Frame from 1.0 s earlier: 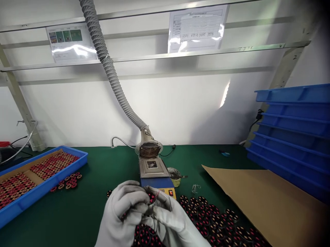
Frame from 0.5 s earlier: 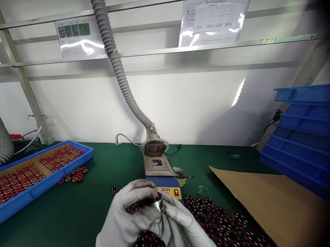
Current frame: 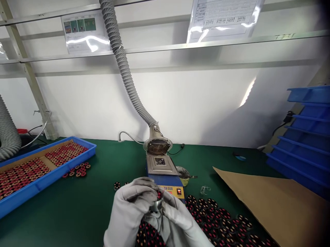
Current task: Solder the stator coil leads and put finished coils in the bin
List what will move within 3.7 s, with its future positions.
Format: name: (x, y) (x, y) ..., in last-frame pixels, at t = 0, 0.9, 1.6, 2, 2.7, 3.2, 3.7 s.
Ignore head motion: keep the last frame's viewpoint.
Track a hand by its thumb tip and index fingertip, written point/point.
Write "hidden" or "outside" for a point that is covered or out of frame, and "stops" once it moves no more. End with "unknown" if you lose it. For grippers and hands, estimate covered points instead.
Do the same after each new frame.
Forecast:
stator with red coils and metal ring: (157, 200) (163, 197) (159, 206) (161, 202) (165, 196) (159, 200) (150, 205)
left hand: (149, 193)/(152, 195) (161, 203)/(163, 194) (143, 196)/(147, 197) (148, 198)/(156, 201) (143, 183)/(144, 175) (146, 186)/(144, 176) (144, 188)/(144, 178)
right hand: (159, 203)/(149, 186) (172, 194)/(158, 193) (169, 207)/(157, 187) (167, 203)/(158, 186) (161, 203)/(170, 200) (157, 206)/(164, 205) (154, 212)/(156, 209)

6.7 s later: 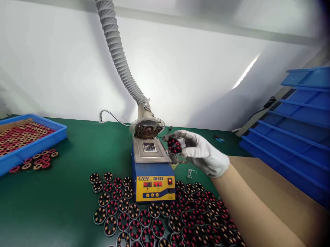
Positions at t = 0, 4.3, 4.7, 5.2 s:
stator with red coils and metal ring: (175, 145) (156, 229) hidden hidden
right hand: (181, 152)/(172, 135) (182, 234)/(169, 200) unknown

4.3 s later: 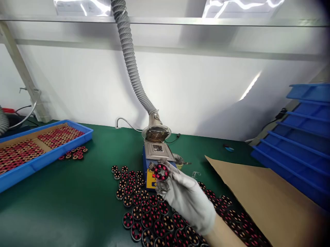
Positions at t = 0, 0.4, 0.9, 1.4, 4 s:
stator with red coils and metal ring: (161, 172) (136, 221) (125, 240) (133, 236) hidden
right hand: (172, 172)/(168, 163) (143, 229)/(152, 220) outside outside/(152, 246) (124, 218)/(121, 208)

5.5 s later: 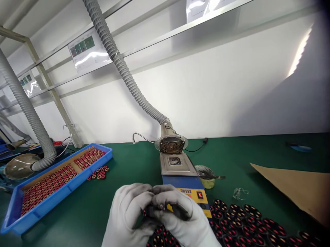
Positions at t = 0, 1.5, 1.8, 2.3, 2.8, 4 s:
stator with copper coils and metal ring: (151, 211) (153, 193) (156, 195) (157, 194) (152, 196) (151, 193)
left hand: (157, 221)/(153, 199) (135, 189)/(141, 191) (149, 197)/(154, 195) (154, 201)/(156, 193) (147, 192)/(150, 194) (132, 192)/(136, 194)
right hand: (154, 210)/(154, 208) (159, 199)/(154, 187) (159, 196)/(153, 187) (163, 189)/(153, 189) (157, 195)/(147, 185) (149, 202)/(157, 186)

